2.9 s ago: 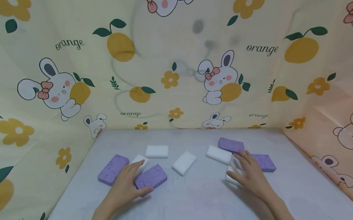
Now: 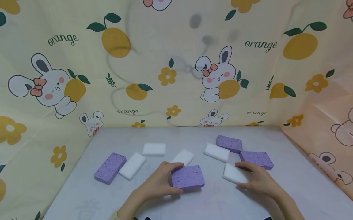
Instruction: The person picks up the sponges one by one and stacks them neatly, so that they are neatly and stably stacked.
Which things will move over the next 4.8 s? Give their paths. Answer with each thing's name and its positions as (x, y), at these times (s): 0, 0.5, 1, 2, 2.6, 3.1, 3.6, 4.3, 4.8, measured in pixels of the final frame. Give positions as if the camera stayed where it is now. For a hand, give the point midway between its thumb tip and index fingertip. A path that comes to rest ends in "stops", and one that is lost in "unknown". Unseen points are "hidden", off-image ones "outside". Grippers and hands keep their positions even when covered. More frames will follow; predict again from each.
purple sponge: (188, 177) (193, 178) (201, 179) (200, 180) (200, 180) (200, 179) (197, 183) (199, 187) (200, 187)
white sponge: (236, 174) (236, 174) (236, 174) (235, 173) (234, 173) (223, 170) (208, 176) (200, 176) (200, 176)
left hand: (187, 177) (192, 176) (198, 176) stops
right hand: (239, 175) (239, 174) (239, 174) (239, 172) (238, 171) (227, 168) (212, 174) (205, 174) (209, 174)

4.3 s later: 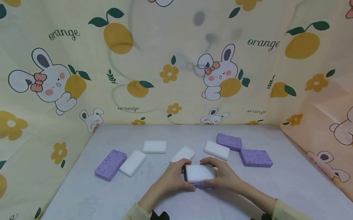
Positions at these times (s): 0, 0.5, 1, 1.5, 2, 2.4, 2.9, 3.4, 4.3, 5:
left hand: (199, 175) (198, 175) (199, 175) (199, 175) (194, 174) (189, 170) (184, 159) (183, 160) stops

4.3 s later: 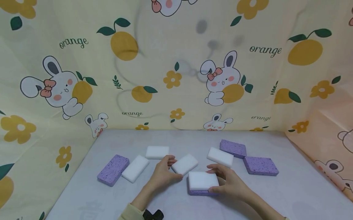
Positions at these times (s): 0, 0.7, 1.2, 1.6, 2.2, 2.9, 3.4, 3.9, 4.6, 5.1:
white sponge: (185, 164) (185, 165) (185, 164) (185, 159) (188, 155) (200, 166) (202, 171) (205, 177) stops
left hand: (184, 166) (183, 166) (183, 165) (183, 161) (186, 158) (192, 164) (195, 168) (199, 174) stops

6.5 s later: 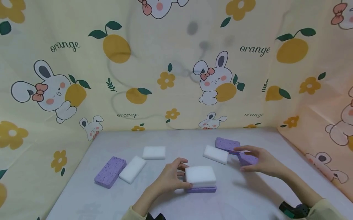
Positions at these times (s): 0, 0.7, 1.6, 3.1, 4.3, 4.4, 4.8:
right hand: (241, 158) (257, 155) (256, 159) stops

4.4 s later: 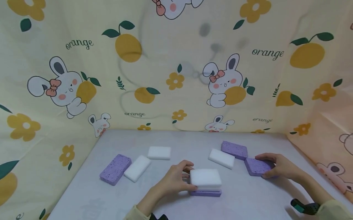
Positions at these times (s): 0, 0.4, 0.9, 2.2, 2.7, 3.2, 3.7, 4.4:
white sponge: (205, 178) (205, 178) (206, 178) (202, 182) (204, 187) stops
purple sponge: (260, 167) (260, 167) (257, 168) (216, 170) (207, 174) stops
right hand: (262, 166) (262, 165) (260, 165) (221, 169) (211, 173) stops

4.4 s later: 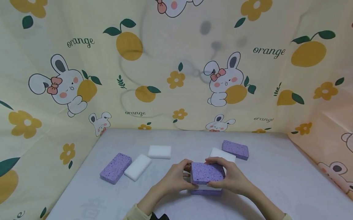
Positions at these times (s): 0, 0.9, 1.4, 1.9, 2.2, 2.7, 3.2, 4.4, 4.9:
left hand: (201, 176) (194, 175) (132, 168) (124, 169) (121, 168) (119, 168) (119, 169) (115, 166) (116, 165)

